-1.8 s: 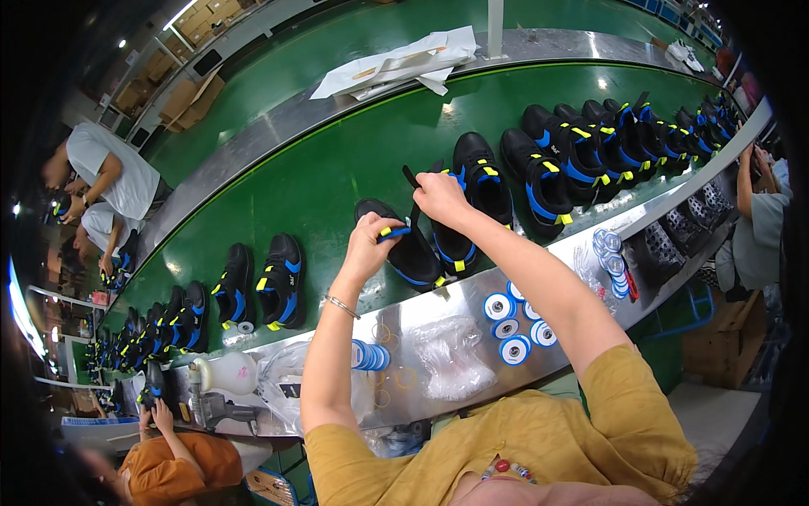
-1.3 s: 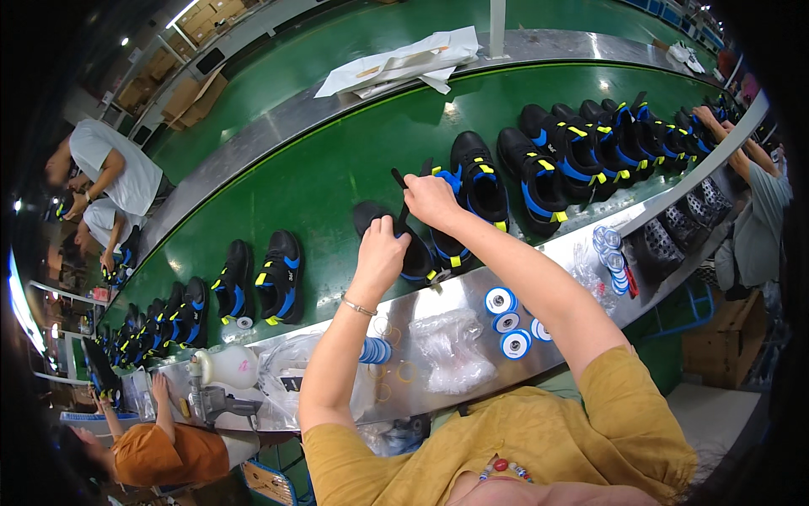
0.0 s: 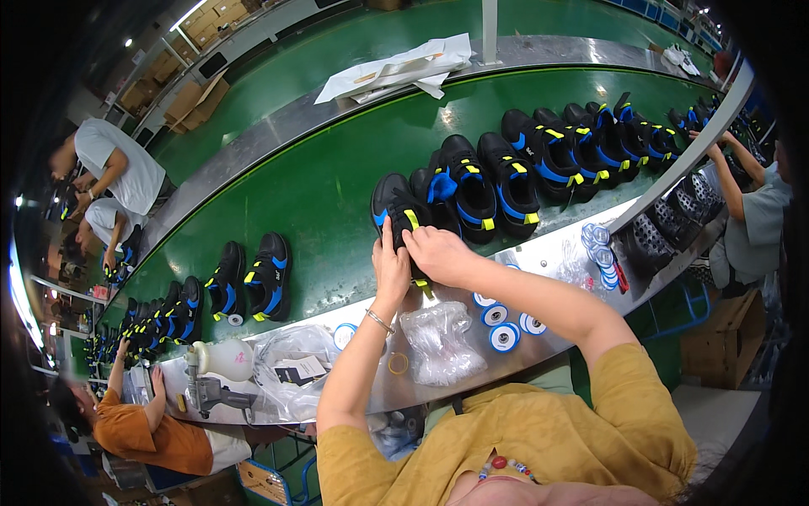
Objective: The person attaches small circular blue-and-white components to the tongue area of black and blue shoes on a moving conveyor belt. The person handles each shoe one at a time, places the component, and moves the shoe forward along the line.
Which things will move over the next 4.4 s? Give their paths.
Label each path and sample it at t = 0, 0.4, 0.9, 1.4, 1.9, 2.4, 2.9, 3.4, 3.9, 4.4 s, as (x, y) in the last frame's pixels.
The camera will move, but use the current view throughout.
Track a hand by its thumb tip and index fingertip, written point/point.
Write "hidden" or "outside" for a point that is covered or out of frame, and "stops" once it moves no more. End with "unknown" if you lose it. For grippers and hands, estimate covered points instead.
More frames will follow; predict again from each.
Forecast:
black and blue strap shoe: (399, 221) (401, 222) (390, 229) (385, 229) (338, 225) (331, 241) stops
black and blue strap shoe: (435, 200) (435, 200) (435, 200) (435, 200) (414, 218) (406, 225) (406, 231) (401, 228) (398, 231) (386, 233)
left hand: (400, 247)/(385, 216) (405, 253)/(391, 217) (402, 258)/(363, 228) (392, 259)/(372, 227) (368, 216)/(355, 196) (390, 230)/(381, 208) (399, 228)/(386, 208) (391, 238)/(379, 211) (388, 236)/(390, 225) (369, 252)/(370, 243)
right hand: (418, 249)/(413, 235) (425, 213)/(417, 201) (418, 242)/(400, 225) (410, 241)/(398, 226) (425, 211)/(427, 187) (421, 213)/(415, 207) (399, 215)/(396, 202) (410, 245)/(406, 238) (409, 194)/(416, 179) (405, 224)/(401, 225)

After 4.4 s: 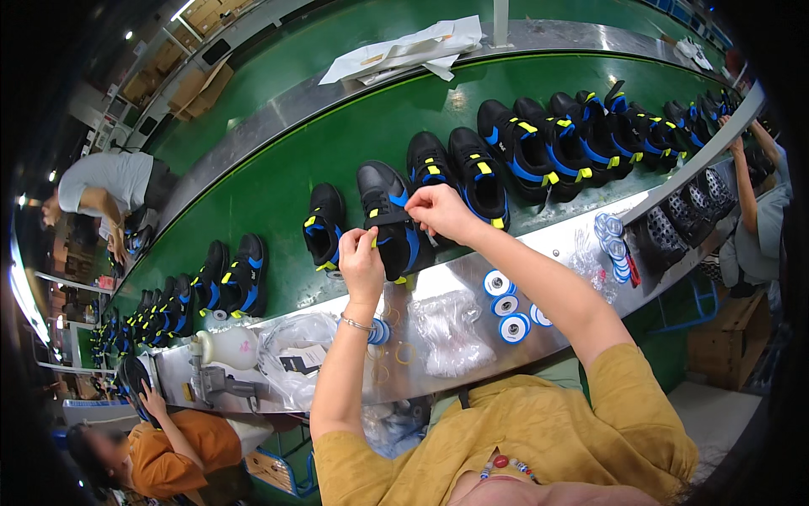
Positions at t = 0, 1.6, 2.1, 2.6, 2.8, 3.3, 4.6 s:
black and blue strap shoe: (391, 220) (371, 225) stops
round blue and white tag: (497, 283) (497, 283) (497, 283) (497, 283) (497, 283) (497, 283) (510, 271)
thin clear plastic loop fastener: hidden hidden hidden hidden (592, 242) (629, 220) (528, 261)
left hand: (373, 240)/(374, 231) (365, 230)/(358, 230) (494, 259)/(496, 253) (590, 297)/(595, 284) (605, 296)/(609, 273) (605, 298)/(612, 279) (513, 263)/(511, 263)
right hand: (410, 211)/(406, 212) (502, 174)/(495, 169) (602, 227)/(600, 222) (581, 234)/(583, 233) (591, 226)/(590, 231) (632, 195)/(629, 196) (535, 261)/(534, 264)

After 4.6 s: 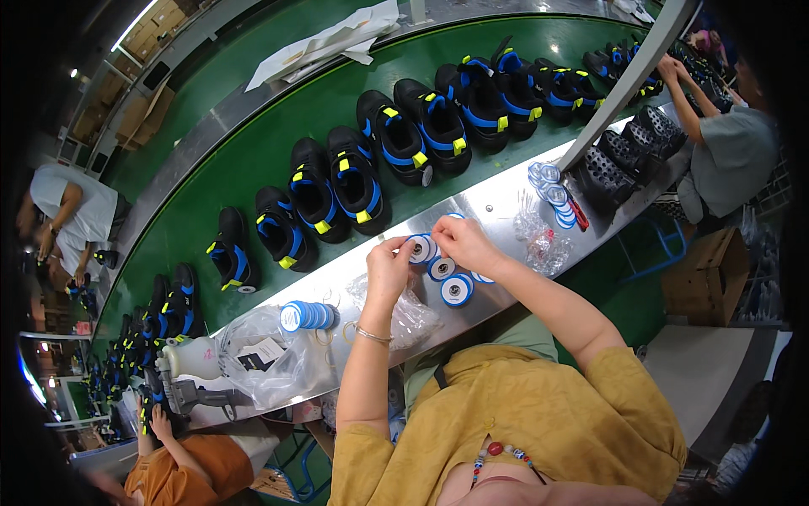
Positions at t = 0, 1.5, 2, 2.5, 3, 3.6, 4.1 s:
round blue and white tag: (418, 248) (408, 245) (377, 244) (348, 244) (322, 243) (319, 239) (314, 246)
thin clear plastic loop fastener: (427, 237) (393, 247) (335, 247) (327, 235) (307, 238) (302, 231) (288, 237)
left hand: (412, 241)/(413, 241) (391, 241)/(390, 242) (323, 247)/(321, 245) (311, 231)/(313, 232) (293, 234)/(294, 237) (293, 226)/(292, 229) (281, 234)/(285, 229)
right hand: (435, 235)/(436, 238) (399, 237)/(398, 233) (348, 252)/(352, 252) (337, 237)/(340, 235) (329, 241)/(325, 230) (305, 212)/(307, 214) (287, 229)/(289, 228)

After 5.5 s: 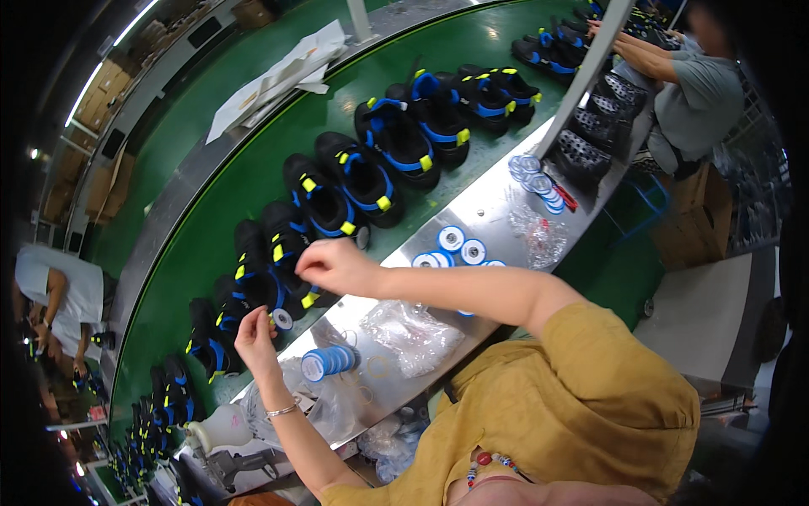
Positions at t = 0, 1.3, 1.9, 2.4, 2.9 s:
round blue and white tag: (451, 238) (451, 238) (473, 231) (486, 221) (489, 216)
thin clear plastic loop fastener: hidden (525, 165) (522, 188) (496, 214) (488, 209)
left hand: (263, 313)/(264, 307) (486, 246)/(484, 231) (473, 230)/(464, 230) (481, 215)/(478, 218) (482, 215)/(482, 213)
right hand: (307, 274)/(303, 272) (537, 158)/(525, 158) (534, 185)/(523, 186) (503, 216)/(502, 221) (498, 211)/(496, 216)

